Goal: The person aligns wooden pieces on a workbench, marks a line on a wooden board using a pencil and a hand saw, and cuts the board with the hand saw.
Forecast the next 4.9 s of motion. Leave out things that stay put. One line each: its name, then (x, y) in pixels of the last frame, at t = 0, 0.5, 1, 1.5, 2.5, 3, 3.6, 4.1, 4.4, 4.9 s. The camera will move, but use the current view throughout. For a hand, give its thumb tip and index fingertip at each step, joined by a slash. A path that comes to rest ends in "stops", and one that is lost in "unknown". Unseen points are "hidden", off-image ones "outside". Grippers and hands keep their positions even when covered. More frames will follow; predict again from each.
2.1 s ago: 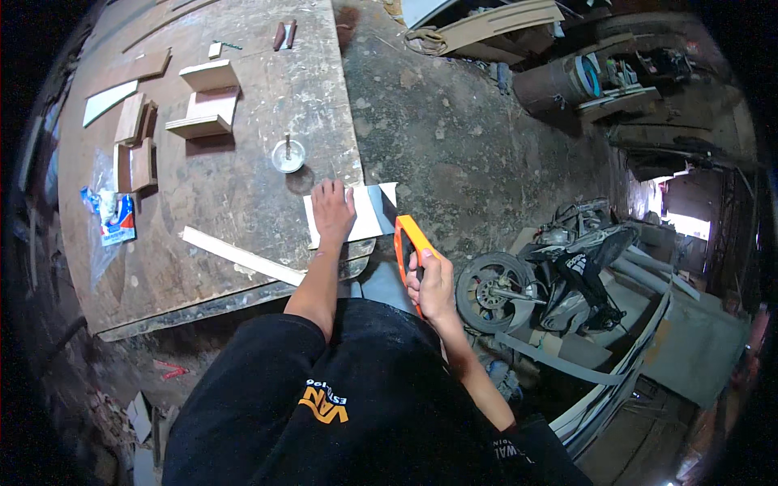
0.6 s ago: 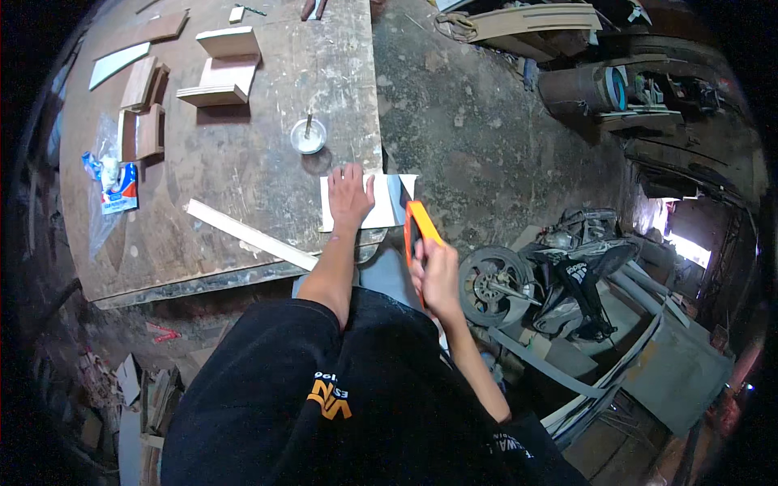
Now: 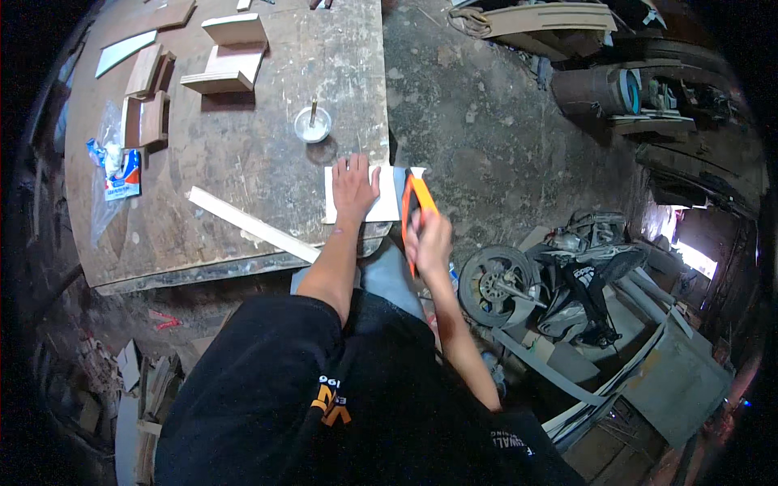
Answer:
hand saw with orange handle: (412, 191) (406, 197) (410, 217) (407, 174) (409, 190) (404, 185) (410, 205) (407, 179) (404, 217) (412, 195)
right hand: (428, 209)/(415, 233) (408, 241)/(408, 252) (413, 253)/(419, 257) (405, 207)/(402, 216) (405, 228)/(410, 230) (410, 204)/(405, 220) (416, 231)/(409, 252) (411, 208)/(408, 222) (404, 254)/(398, 279) (423, 223)/(411, 241)

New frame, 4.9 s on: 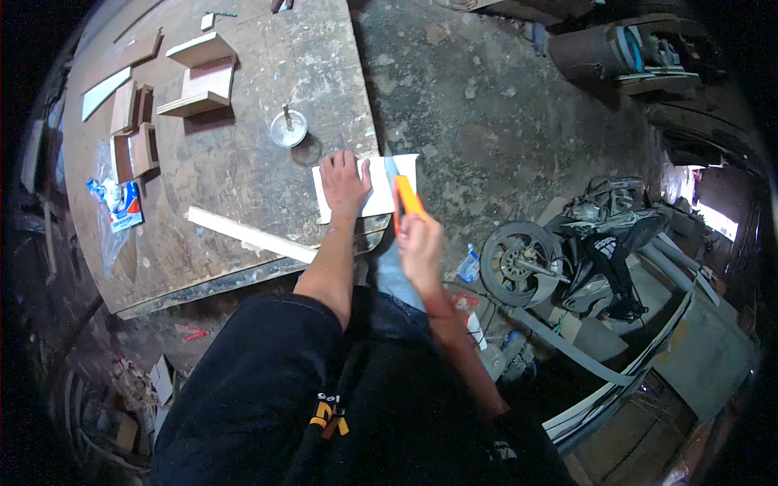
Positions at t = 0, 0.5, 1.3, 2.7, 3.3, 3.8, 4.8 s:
hand saw with orange handle: (400, 186) (391, 200) (401, 210) (397, 204) (405, 181) (386, 194) (399, 184)
right hand: (416, 215)/(405, 234) (376, 236)/(397, 249) (388, 242)/(406, 257) (384, 243)/(401, 256) (382, 228)/(398, 239) (374, 239)/(382, 239) (384, 227)/(390, 232)

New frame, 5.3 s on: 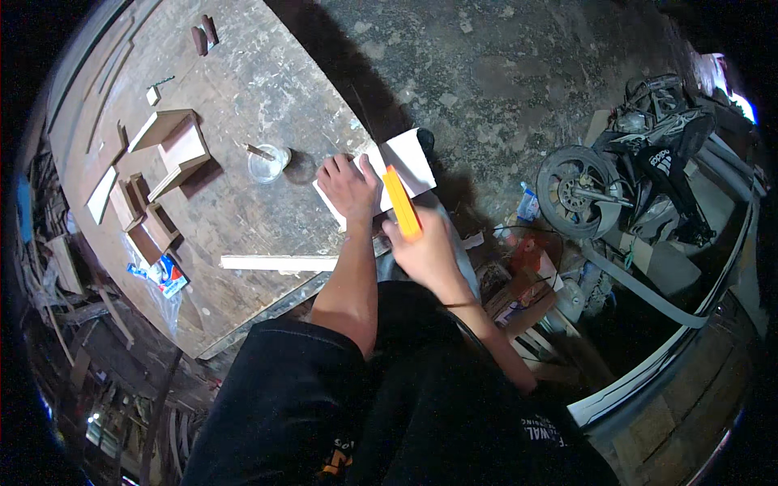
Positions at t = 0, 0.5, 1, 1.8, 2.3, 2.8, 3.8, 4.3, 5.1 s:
hand saw with orange handle: (391, 177) (409, 215) (394, 181) (387, 180) (405, 187) (390, 159) (411, 185) (383, 155) (390, 177)
right hand: (392, 235)/(401, 233) (407, 265)/(416, 263) (397, 228)/(407, 227) (394, 230)/(414, 233) (407, 228)/(428, 232) (400, 201)/(421, 208) (420, 222)/(440, 227) (396, 197)/(413, 203) (397, 211)/(416, 218)

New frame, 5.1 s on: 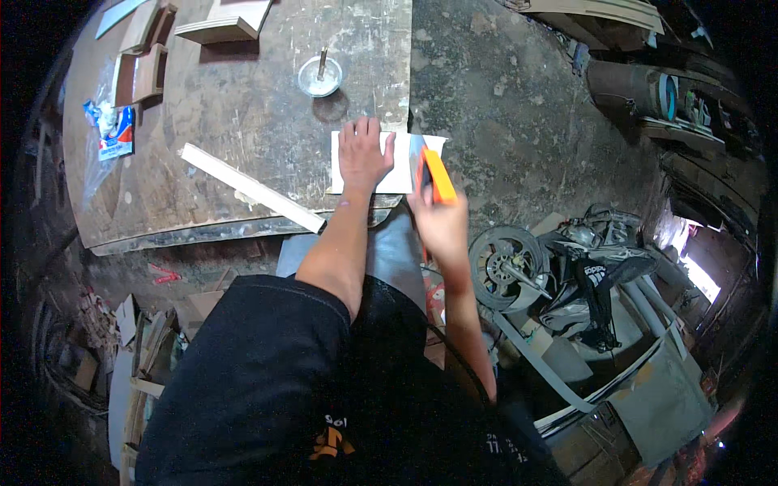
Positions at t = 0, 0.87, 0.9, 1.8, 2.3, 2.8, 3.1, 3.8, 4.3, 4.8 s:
hand saw with orange handle: (427, 160) (434, 201) (435, 193) (440, 183) (439, 178) (430, 182) (429, 182) (436, 172) (441, 163) (441, 161)
left hand: (394, 135)/(378, 129) (387, 136)/(370, 132) (390, 135)/(374, 131) (392, 133)/(377, 128) (401, 146)/(394, 132) (385, 158)/(376, 143) (384, 150)/(372, 143) (384, 154)/(367, 150) (385, 154)/(362, 148) (386, 159)/(369, 156)
right hand: (413, 192)/(426, 206) (417, 247)/(431, 261) (415, 228)/(430, 243) (442, 222)/(435, 224) (440, 191)/(435, 195) (435, 183)/(434, 204) (436, 181)/(437, 207) (428, 187)/(438, 192) (430, 172)/(441, 185) (431, 177)/(442, 188)

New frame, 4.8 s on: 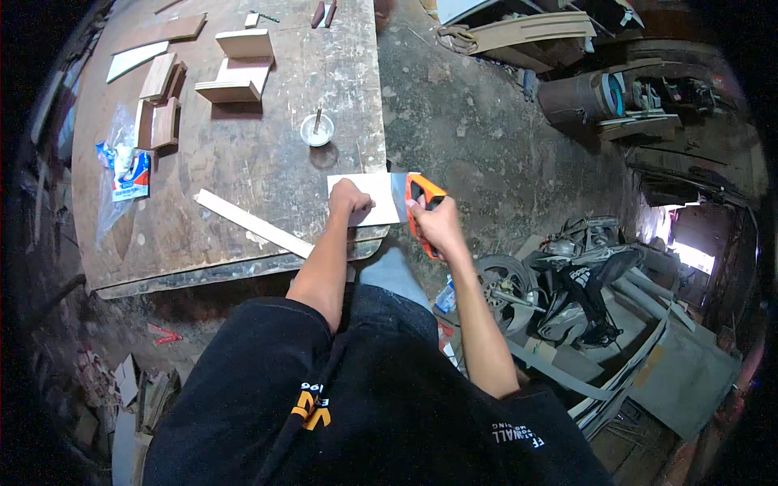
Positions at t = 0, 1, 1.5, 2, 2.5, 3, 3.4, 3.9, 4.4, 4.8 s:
hand saw with orange handle: (411, 190) (408, 194) (398, 195) (409, 198) (400, 200) (409, 210) (404, 197) (401, 213) (405, 212) (407, 206)
right hand: (405, 203)/(416, 210) (402, 220)/(412, 224) (393, 217)/(404, 219) (402, 225)/(412, 229) (397, 225)/(405, 228) (403, 240)/(413, 247) (395, 228)/(405, 236) (396, 238)/(408, 247) stops

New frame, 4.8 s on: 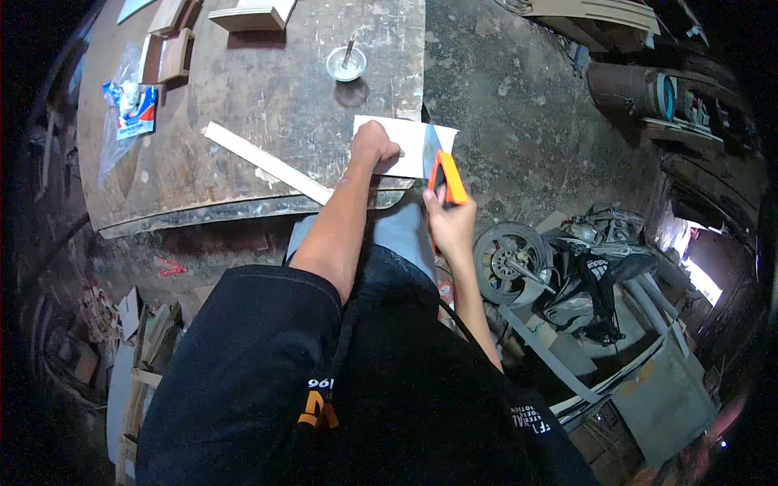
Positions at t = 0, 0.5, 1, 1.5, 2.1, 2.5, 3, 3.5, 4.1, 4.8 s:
hand saw with orange handle: (440, 162) (435, 151) (443, 172) (439, 144) (435, 144) (438, 154) (439, 165) (439, 156) (434, 153) (432, 161)
left hand: (400, 154)/(379, 146) (398, 153)/(378, 144) (397, 153)/(378, 145) (400, 150)/(380, 143) (402, 164)/(400, 123) (402, 177)/(406, 125) (400, 178)/(404, 127) (405, 174)/(403, 125) stops
right hand: (427, 191)/(437, 201) (425, 186)/(436, 196) (428, 202)/(438, 208) (426, 175)/(435, 181) (421, 170)/(429, 171) (427, 179)/(439, 185) (426, 191)/(440, 201) (432, 182)/(445, 192) (426, 177)/(436, 184) (424, 188)/(432, 192)

